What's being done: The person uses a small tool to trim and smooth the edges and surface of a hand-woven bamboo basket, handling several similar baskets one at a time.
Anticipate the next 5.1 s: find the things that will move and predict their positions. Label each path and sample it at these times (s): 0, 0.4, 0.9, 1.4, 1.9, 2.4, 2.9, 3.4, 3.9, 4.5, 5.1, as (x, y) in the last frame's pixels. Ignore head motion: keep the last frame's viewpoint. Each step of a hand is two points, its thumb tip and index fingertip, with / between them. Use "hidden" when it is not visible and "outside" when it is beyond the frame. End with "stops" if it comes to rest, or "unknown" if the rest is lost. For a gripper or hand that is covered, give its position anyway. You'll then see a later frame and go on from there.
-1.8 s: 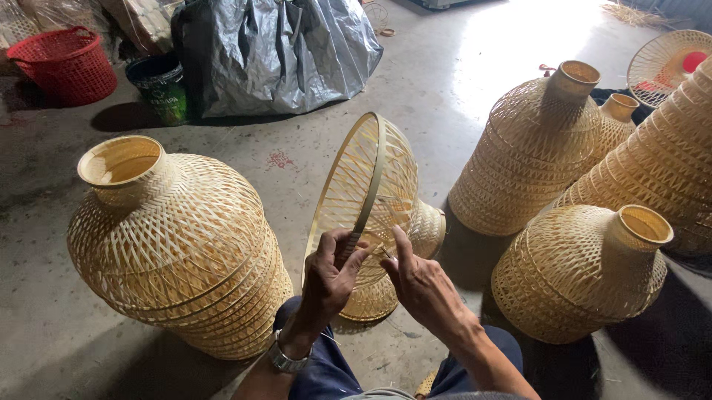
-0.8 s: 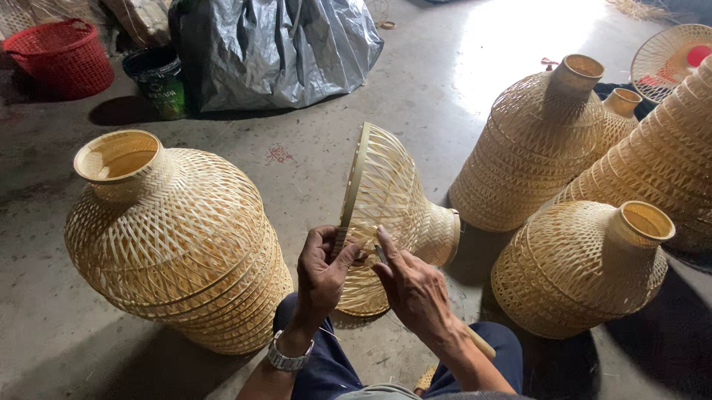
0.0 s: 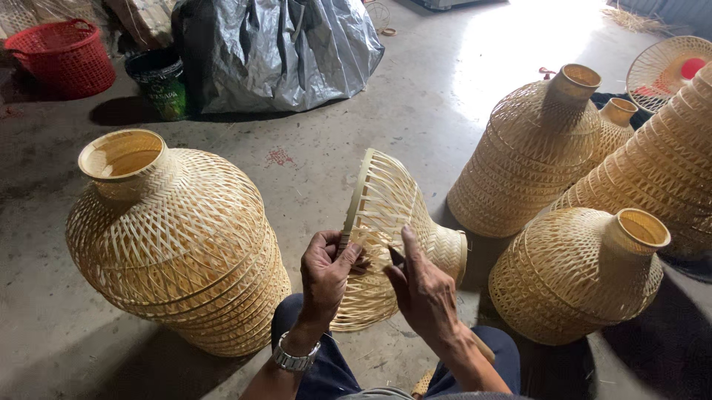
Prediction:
woven bamboo basket: (393, 236) (395, 231) (401, 234) (400, 238) (392, 244) (393, 243) (386, 238) (376, 221) (374, 208) (371, 209) (360, 249)
knife with wooden handle: (441, 304) (443, 309) (437, 308) (448, 306) (472, 294) (459, 300) (433, 325) (412, 319) (394, 328) (399, 330) (453, 357)
left hand: (355, 242)/(351, 236) (357, 241)/(351, 235) (358, 240)/(354, 235) (362, 240)/(357, 236) (368, 240)/(361, 236) (361, 233)/(364, 235) (362, 233)/(367, 232) (350, 230)/(353, 225) (351, 230)/(354, 226) (349, 235)/(353, 229) (319, 221)/(321, 214)
right hand: (386, 269)/(410, 228) (378, 274)/(397, 228) (381, 274)/(385, 241) (387, 274)/(386, 243) (410, 280)/(389, 249) (397, 273)/(389, 247) (373, 294)/(367, 264) (381, 288)/(393, 249) (374, 272)/(377, 236) (384, 254)/(380, 233) (466, 314)/(448, 315)

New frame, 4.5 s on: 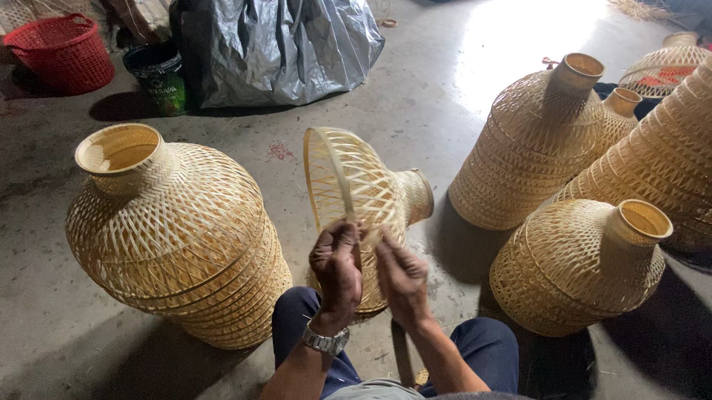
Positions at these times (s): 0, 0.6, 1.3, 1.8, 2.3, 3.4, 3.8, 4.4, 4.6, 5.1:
woven bamboo basket: (369, 202) (359, 242) (368, 272) (395, 292) (419, 298) (411, 300) stops
knife with wooden handle: (398, 322) (454, 350) (443, 340) (509, 349) (525, 310) (507, 294) (500, 291) (508, 290) (506, 289) (513, 308)
left hand: (347, 228)/(352, 223) (317, 214)/(320, 208) (321, 228)/(335, 210) (361, 227)/(370, 227) (405, 238)/(412, 231) (392, 237)/(393, 238) (392, 238)/(392, 241) (394, 236)/(393, 238) stops
right hand: (382, 247)/(379, 226) (466, 307)/(449, 308) (421, 339)/(427, 302) (505, 349)/(488, 322) (479, 295)/(479, 249) (453, 281)/(428, 245) (435, 278)/(421, 239) (452, 275)/(420, 241) (449, 272)/(424, 236) (444, 297)/(434, 252)

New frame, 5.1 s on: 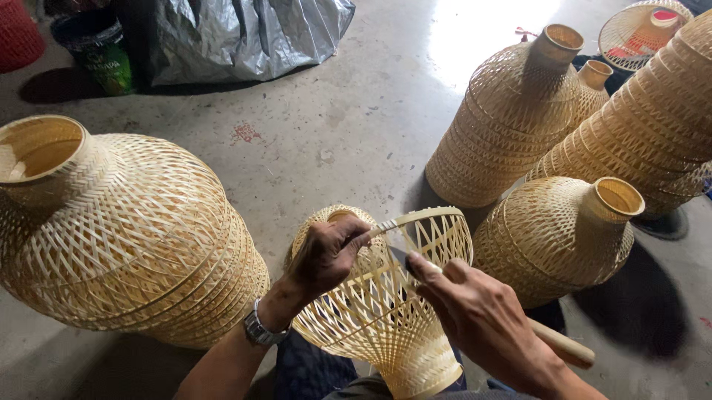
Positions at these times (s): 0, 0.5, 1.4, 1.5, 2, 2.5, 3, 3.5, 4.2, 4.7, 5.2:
woven bamboo basket: (389, 300) (389, 299) (385, 299) (385, 299) (386, 291) (385, 291) (383, 287) (383, 269) (381, 264) (369, 257) (379, 253)
knife with wooden handle: (494, 309) (451, 289) (439, 273) (455, 277) (465, 309) (461, 304) (452, 298) (437, 292) (439, 288) (460, 311) (490, 330)
left hand: (369, 235)/(372, 235) (370, 237)/(371, 236) (370, 236)/(372, 235) (369, 233)/(370, 233) (368, 228)/(367, 230) (368, 227)/(368, 227) (367, 226)/(366, 226) (360, 217)/(358, 220) (358, 216)/(346, 214) (343, 208)/(334, 198) (310, 235)/(309, 213)
right hand: (422, 299)/(411, 251) (407, 269)/(419, 244) (398, 256)/(405, 243) (409, 258)/(416, 230) (405, 279)/(402, 243) (403, 276)/(400, 239) (395, 270)/(391, 236) (381, 258)/(378, 224) (377, 255)/(369, 220) (414, 288)/(427, 242) (466, 306)/(468, 312)

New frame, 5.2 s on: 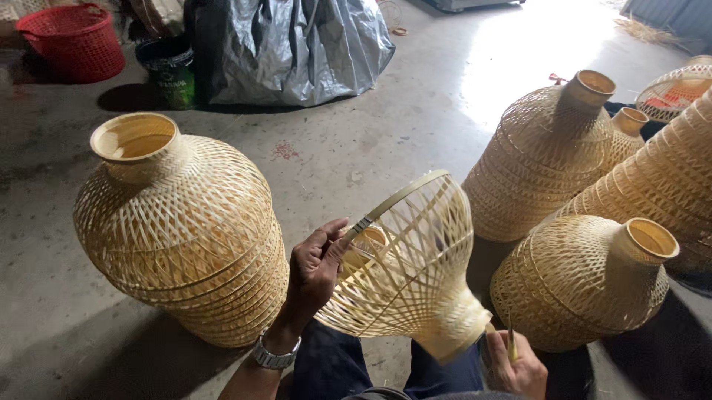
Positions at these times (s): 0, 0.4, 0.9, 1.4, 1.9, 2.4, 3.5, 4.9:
woven bamboo basket: (409, 264) (426, 251) (426, 257) (420, 264) (417, 261) (416, 256) (411, 197) (397, 207)
knife with wooden handle: (513, 358) (492, 348) (500, 343) (493, 344) (493, 341) (489, 336) (497, 317) (454, 292)
left hand: (348, 240)/(347, 221) (351, 251)/(361, 234) (369, 255)/(372, 243) (374, 259)/(377, 240) (358, 241)/(369, 232) (360, 241)/(364, 231) (337, 226)/(337, 212) (326, 222)/(328, 212)
right hand: (489, 331)/(491, 338) (480, 322)/(479, 329) (485, 320)/(484, 325) (481, 321)/(480, 325) (481, 317)/(479, 321) (479, 314)/(479, 319) (466, 281)/(470, 254) (419, 263)/(429, 220)

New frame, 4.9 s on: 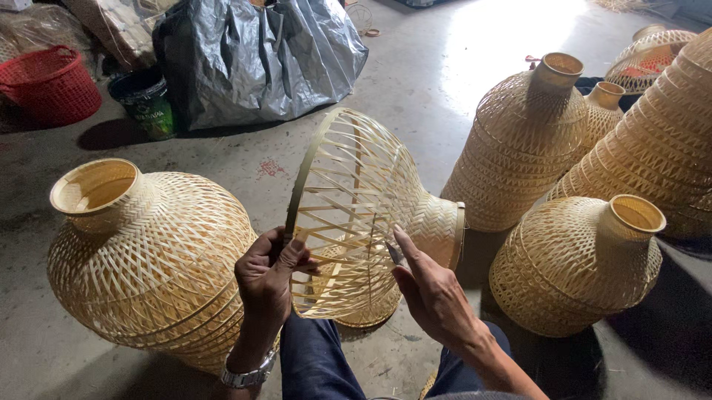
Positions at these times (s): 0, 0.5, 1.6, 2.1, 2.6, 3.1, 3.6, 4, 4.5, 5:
woven bamboo basket: (369, 217) (373, 219) (373, 221) (372, 220) (367, 212) (369, 213) (369, 226) (370, 228) (358, 212) (379, 230)
knife with wooden handle: (434, 298) (420, 296) (416, 298) (451, 304) (448, 312) (438, 307) (449, 301) (449, 303) (497, 302) (472, 295)
left hand: (298, 242)/(301, 231) (304, 243)/(306, 231) (309, 242)/(312, 231) (298, 240)/(301, 231) (289, 240)/(292, 229) (289, 241)/(292, 228) (289, 237)/(294, 227) (290, 237)/(295, 225) (270, 232)/(274, 220) (292, 232)/(305, 223)
right hand: (397, 272)/(401, 228) (379, 276)/(382, 229) (372, 276)/(368, 236) (419, 254)/(419, 221) (395, 282)/(405, 234) (393, 278)/(407, 228) (394, 280)/(386, 244) (404, 281)/(395, 247) (506, 241)/(498, 235) (455, 257)/(454, 259)

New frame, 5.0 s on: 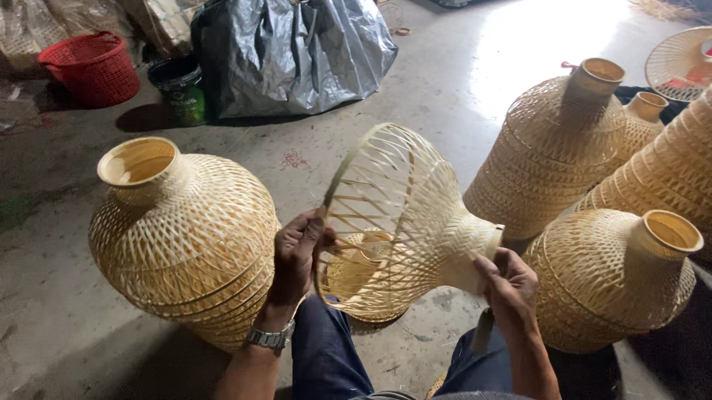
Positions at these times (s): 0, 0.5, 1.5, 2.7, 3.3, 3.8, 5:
woven bamboo basket: (403, 224) (416, 224) (423, 232) (430, 231) (428, 231) (430, 233) (430, 240)
knife with wooden handle: (493, 298) (498, 300) (497, 305) (507, 317) stops
left hand: (318, 220)/(331, 212) (339, 239)/(343, 228) (352, 268)/(348, 250) (343, 227)/(360, 220) (359, 235)/(362, 222) (353, 232)/(364, 225) (372, 250)/(374, 231)
right hand: (478, 258)/(476, 260) (490, 262)/(486, 259) (496, 278)/(490, 276) (489, 303)/(491, 300) (489, 302)/(492, 294) (496, 295)/(494, 292) (491, 301)/(493, 296)

